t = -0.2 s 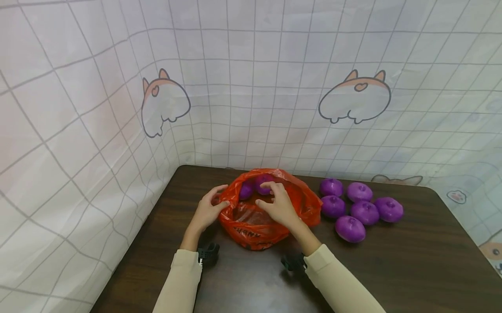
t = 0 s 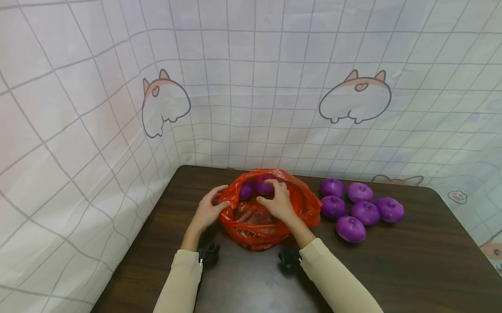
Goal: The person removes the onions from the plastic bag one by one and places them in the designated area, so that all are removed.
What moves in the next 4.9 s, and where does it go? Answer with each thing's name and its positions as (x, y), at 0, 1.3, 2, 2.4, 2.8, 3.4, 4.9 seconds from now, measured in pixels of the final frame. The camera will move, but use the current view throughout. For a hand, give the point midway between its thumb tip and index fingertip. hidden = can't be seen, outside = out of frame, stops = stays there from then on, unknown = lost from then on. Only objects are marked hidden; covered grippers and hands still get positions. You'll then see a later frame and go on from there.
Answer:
purple onion: (265, 184) (265, 187) (268, 191) (275, 191) (280, 195) (294, 198) (348, 214)
right hand: (261, 188) (263, 186) (265, 189) (272, 190) (277, 194) (292, 196) (344, 212)

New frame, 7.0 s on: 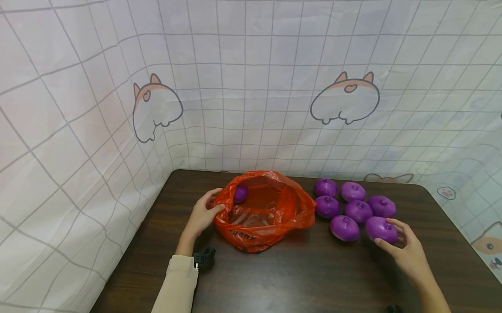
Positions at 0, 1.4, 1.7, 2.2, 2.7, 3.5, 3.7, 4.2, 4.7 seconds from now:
right hand: (374, 225) (367, 227) (368, 226) (363, 205) (290, 198) (246, 192) (243, 190) (239, 190) (238, 188)

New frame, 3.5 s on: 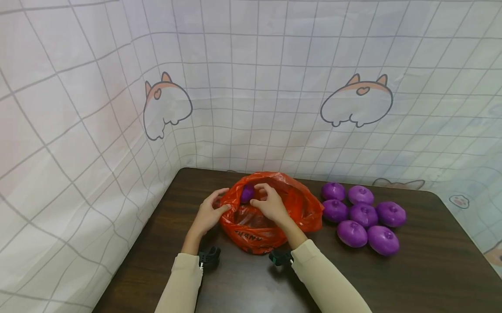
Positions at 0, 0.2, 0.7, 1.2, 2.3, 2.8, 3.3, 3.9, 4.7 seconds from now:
purple onion: (247, 194) (247, 194) (248, 192) (248, 191) (261, 196) (282, 200) (313, 205) (357, 212) (400, 221)
right hand: (252, 193) (249, 191) (245, 190) (244, 189) (260, 195) (281, 200) (313, 203) (355, 210) (396, 218)

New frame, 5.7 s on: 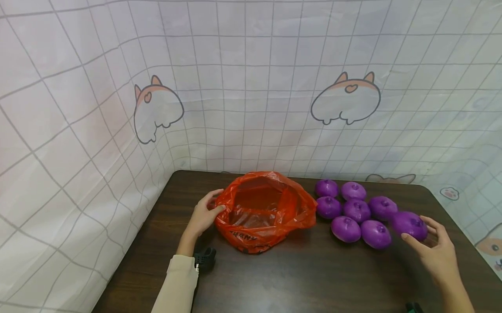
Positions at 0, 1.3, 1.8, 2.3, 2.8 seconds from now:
purple onion: (409, 226) (402, 230) (396, 226) (395, 225) hidden
right hand: (403, 220) (396, 223) (393, 220) (390, 219) unknown

